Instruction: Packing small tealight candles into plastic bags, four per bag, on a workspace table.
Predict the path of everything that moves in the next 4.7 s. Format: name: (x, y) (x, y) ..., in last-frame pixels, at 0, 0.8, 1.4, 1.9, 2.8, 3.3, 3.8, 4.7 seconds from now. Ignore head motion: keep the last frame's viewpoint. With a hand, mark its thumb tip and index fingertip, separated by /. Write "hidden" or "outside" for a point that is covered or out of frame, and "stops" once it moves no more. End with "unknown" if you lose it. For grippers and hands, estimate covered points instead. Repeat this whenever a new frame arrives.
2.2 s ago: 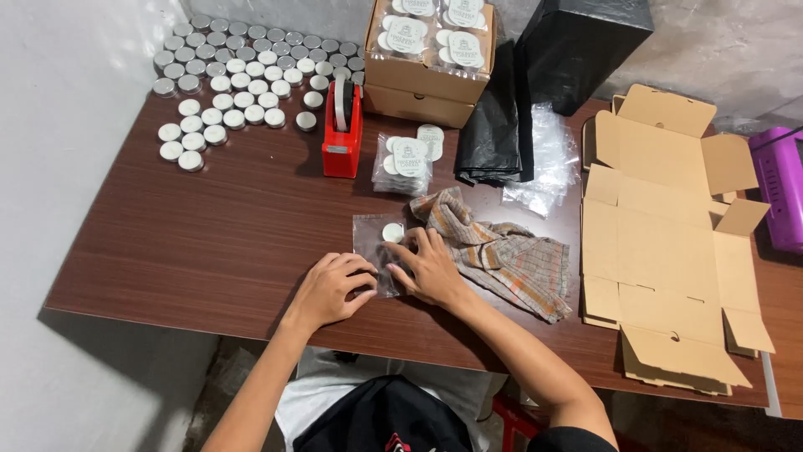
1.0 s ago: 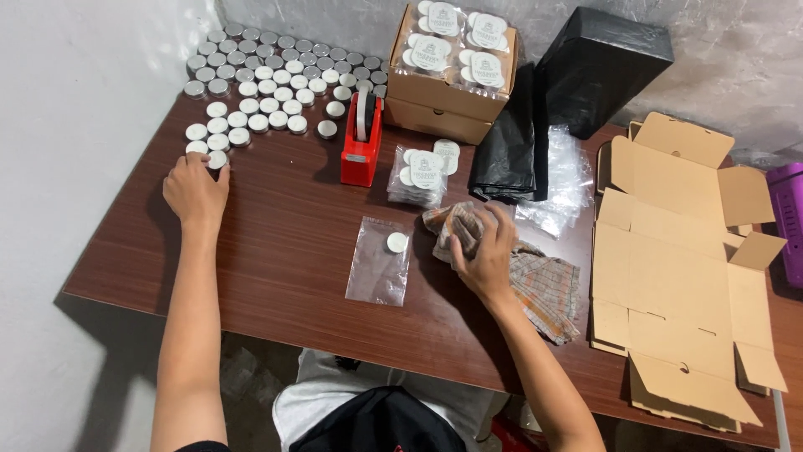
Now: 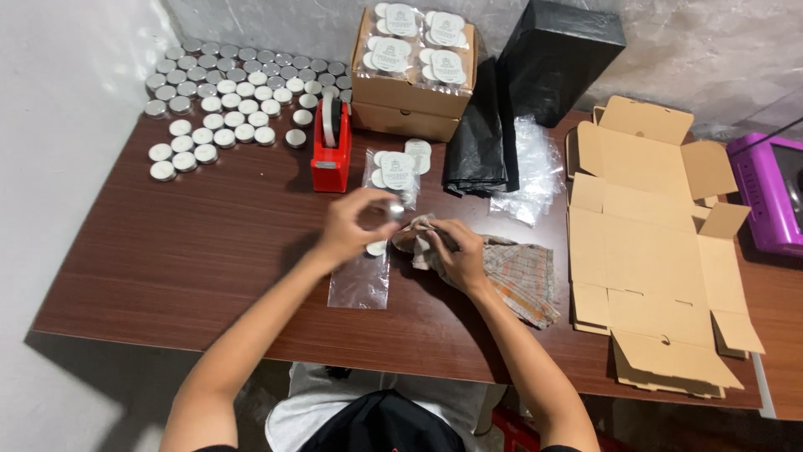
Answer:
white tealight candle: (394, 210) (419, 228) (419, 227) (414, 221) (420, 224) stops
left hand: (401, 225)/(397, 199) (419, 240)/(419, 221) (418, 241)/(418, 222) (415, 237)/(415, 215) (416, 233)/(421, 218) (417, 239)/(423, 221) (419, 241)/(428, 224) (416, 238)/(418, 216)
right hand: (426, 232)/(426, 223) (427, 228)/(420, 218) (428, 230)/(417, 225) (418, 241)/(414, 238) (427, 229)/(424, 222) (425, 229)/(419, 224) (430, 231)/(428, 221) (422, 234)/(420, 220)

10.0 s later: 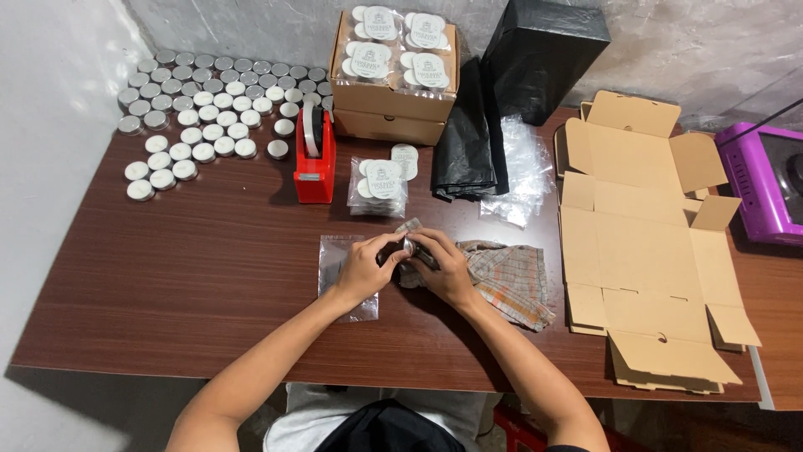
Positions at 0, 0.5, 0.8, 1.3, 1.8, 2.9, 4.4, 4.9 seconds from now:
right hand: (406, 256)/(407, 235) (404, 253)/(401, 248) (413, 245)/(410, 243) (418, 241)/(422, 239) (415, 251)/(409, 242) (419, 241)/(416, 236) (406, 256)/(411, 239) (414, 251)/(414, 248)

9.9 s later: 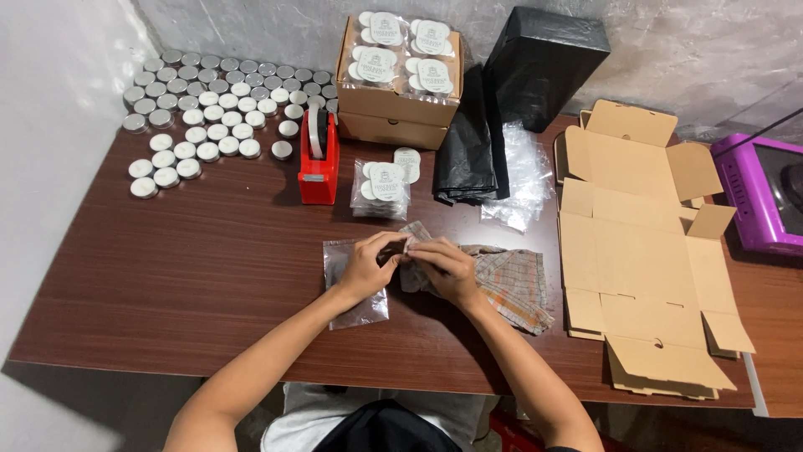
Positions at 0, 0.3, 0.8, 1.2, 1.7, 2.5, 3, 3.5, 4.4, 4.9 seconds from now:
clear plastic bag: (355, 285) (355, 285) (355, 285) (359, 285) (380, 273) (377, 263) (376, 263) (375, 262) (373, 270) (371, 270)
white tealight candle: (406, 247) (399, 232) (402, 253) (402, 261) (396, 266) (379, 303) (376, 288) (373, 273) (362, 248) (362, 248)
white tealight candle: hidden hidden hidden (373, 255) (392, 251) stops
left hand: (407, 253)/(408, 236) (404, 239)/(401, 223) (406, 270)/(402, 228) (364, 267)/(363, 251) (372, 325)/(368, 287) (359, 300)/(366, 284) (361, 287)/(363, 281) (368, 293)/(369, 289) (366, 306)/(368, 299) (366, 309)/(366, 305)
right hand: (414, 251)/(409, 251) (401, 273)/(403, 262) (409, 261)/(406, 257) (406, 269)/(402, 261) (396, 274)/(397, 266) (383, 312)/(383, 300) (374, 299)/(375, 293) (375, 290)/(378, 288) (384, 283)/(388, 268) (382, 283)/(386, 262)

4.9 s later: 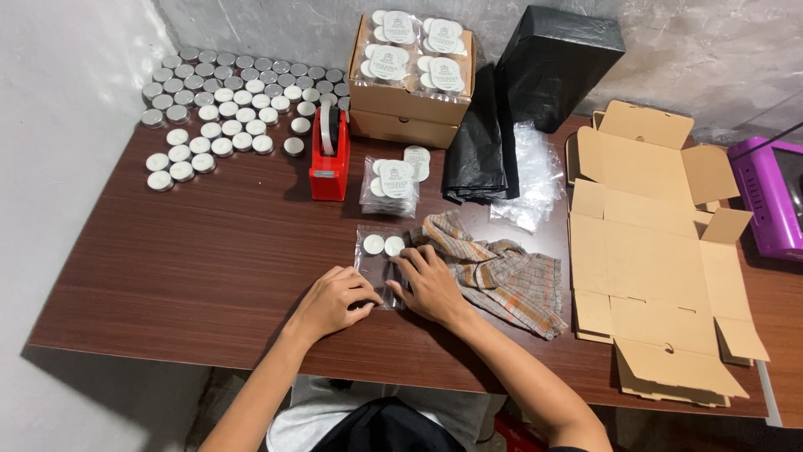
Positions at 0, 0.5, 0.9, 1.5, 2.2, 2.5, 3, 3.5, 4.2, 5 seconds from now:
white tealight candle: (294, 146) (294, 146) (294, 146) (294, 146) (295, 157) (293, 168) (312, 167) (427, 242) stops
left hand: (373, 305)/(373, 301) (372, 304)/(371, 301) (373, 299)/(368, 300) (354, 266)/(353, 261) (298, 168)/(295, 156) (300, 173)/(294, 161) (324, 174)/(309, 155) (429, 254)/(433, 228) (424, 251)/(425, 230) (421, 248)/(425, 229)
right hand: (390, 280)/(394, 259) (385, 288)/(385, 249) (381, 297)/(384, 248) (382, 294)/(388, 245) (380, 295)/(386, 246) (398, 290)/(396, 269) (439, 237)/(443, 216) (439, 244)/(434, 236) (437, 236)/(432, 224) (435, 242)/(427, 237)

